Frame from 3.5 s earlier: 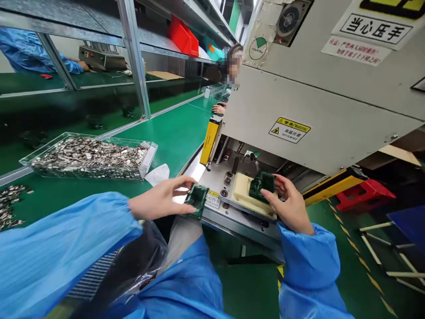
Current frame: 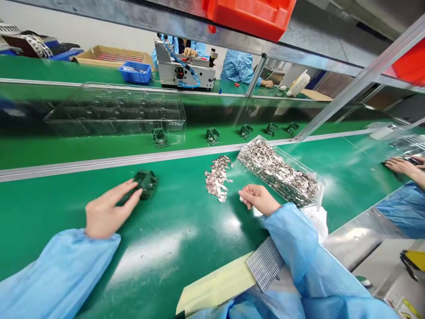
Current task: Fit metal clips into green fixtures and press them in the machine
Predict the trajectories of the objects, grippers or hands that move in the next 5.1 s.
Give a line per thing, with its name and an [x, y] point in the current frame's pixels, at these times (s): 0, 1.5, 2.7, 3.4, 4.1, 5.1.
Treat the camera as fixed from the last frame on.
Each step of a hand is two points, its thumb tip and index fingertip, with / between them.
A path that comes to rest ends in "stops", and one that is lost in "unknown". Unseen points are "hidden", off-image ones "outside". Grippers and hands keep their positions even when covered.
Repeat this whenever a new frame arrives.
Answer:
green plastic fixture: [145, 183] [266, 271] [264, 278] [290, 274] [296, 255] [298, 264]
small metal clip: [241, 198] [269, 277] hidden hidden hidden hidden
left hand: [137, 190]/[134, 182] [266, 283]/[256, 252] [255, 275]/[252, 255] [293, 277]/[271, 250] [296, 262]/[279, 237] [286, 264]/[284, 245]
right hand: [236, 191]/[244, 198] [267, 275]/[264, 280] [262, 276]/[264, 281] [299, 291]/[285, 290] [300, 287]/[285, 283] [294, 264]/[292, 265]

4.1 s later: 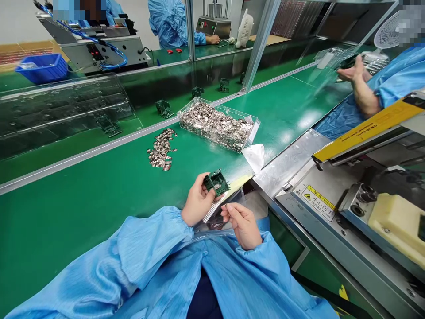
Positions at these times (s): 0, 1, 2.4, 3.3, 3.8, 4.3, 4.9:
green plastic fixture: hidden hidden outside [284, 212] [295, 210] [70, 148] [89, 136]
green plastic fixture: [216, 183] [219, 190] outside outside hidden hidden hidden
left hand: [221, 189]/[213, 177] [216, 194]/[215, 182] outside [292, 224]/[306, 207] [289, 223]/[304, 201] [74, 146]/[53, 142] [2, 157]/outside
right hand: [228, 205]/[221, 208] [220, 191]/[221, 193] outside unknown

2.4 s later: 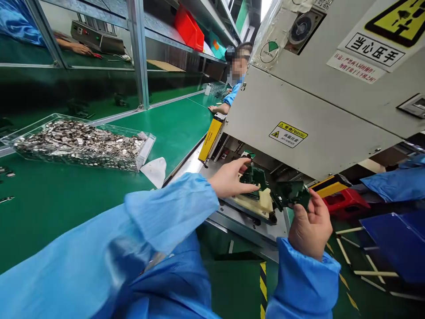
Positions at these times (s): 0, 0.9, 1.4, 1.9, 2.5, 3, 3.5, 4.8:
green plastic fixture: [254, 178] [190, 211] [192, 205] hidden outside stops
green plastic fixture: [291, 195] [255, 185] hidden hidden hidden hidden hidden hidden
left hand: [255, 189]/[251, 162] [183, 221]/[193, 200] [169, 225]/[182, 198] unknown

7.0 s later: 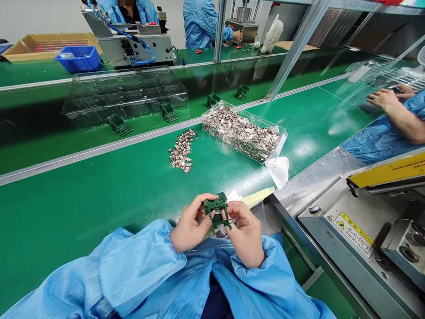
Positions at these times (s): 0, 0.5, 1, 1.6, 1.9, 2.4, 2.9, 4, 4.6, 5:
green plastic fixture: [217, 212] [216, 212] [215, 215] [230, 216] [234, 193] [221, 178] [234, 192] [243, 194] [241, 195] [240, 200]
ribbed white sheet of strips: [232, 204] [232, 204] [232, 204] [232, 204] [232, 204] [240, 217] [231, 223] [234, 223] stops
left hand: [215, 214]/[216, 200] [215, 213]/[215, 199] [214, 215]/[214, 201] [233, 217]/[227, 202] [239, 198]/[231, 185] [229, 187]/[220, 178] [241, 200]/[230, 187] [248, 200]/[239, 185] [246, 200]/[237, 186] [245, 203]/[239, 190]
right hand: [223, 213]/[222, 214] [220, 212]/[220, 216] [216, 216]/[222, 219] [253, 224]/[248, 224] [245, 224]/[235, 231] [240, 224]/[235, 225] [246, 215]/[235, 212] [234, 235]/[230, 245] [238, 228]/[239, 235] [257, 212]/[253, 211]

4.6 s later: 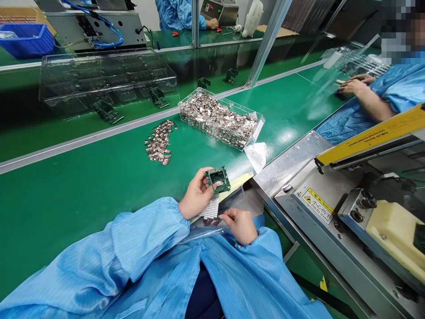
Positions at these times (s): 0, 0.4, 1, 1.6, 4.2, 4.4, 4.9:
green plastic fixture: hidden outside outside outside [88, 122] [80, 120] [89, 122]
green plastic fixture: [218, 181] [217, 186] [222, 190] [240, 217] hidden hidden hidden
left hand: [222, 185]/[215, 172] [221, 187]/[216, 176] [220, 192]/[220, 178] [231, 217]/[242, 197] [97, 122]/[81, 113] [84, 119]/[57, 111] [78, 120]/[63, 108]
right hand: [220, 213]/[221, 219] [233, 195]/[229, 194] [224, 190]/[223, 193] [240, 236]/[249, 197] [244, 177]/[243, 173] [195, 144]/[191, 145] [183, 133]/[178, 133]

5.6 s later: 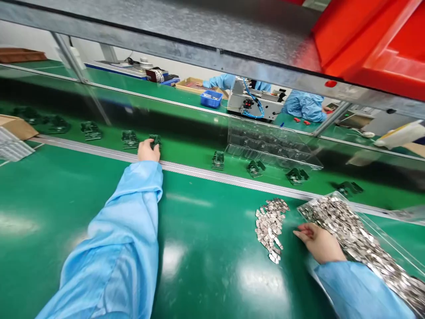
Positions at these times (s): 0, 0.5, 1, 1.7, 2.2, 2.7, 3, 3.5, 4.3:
green plastic fixture: [154, 143] [192, 198] [226, 242] [297, 318] outside outside outside outside outside
left hand: [157, 145]/[152, 140] [193, 198]/[191, 188] [221, 264]/[219, 224] outside/[292, 290] outside outside outside outside outside
right hand: [293, 230]/[296, 230] [296, 242]/[293, 240] [286, 240]/[290, 241] outside outside outside outside outside outside

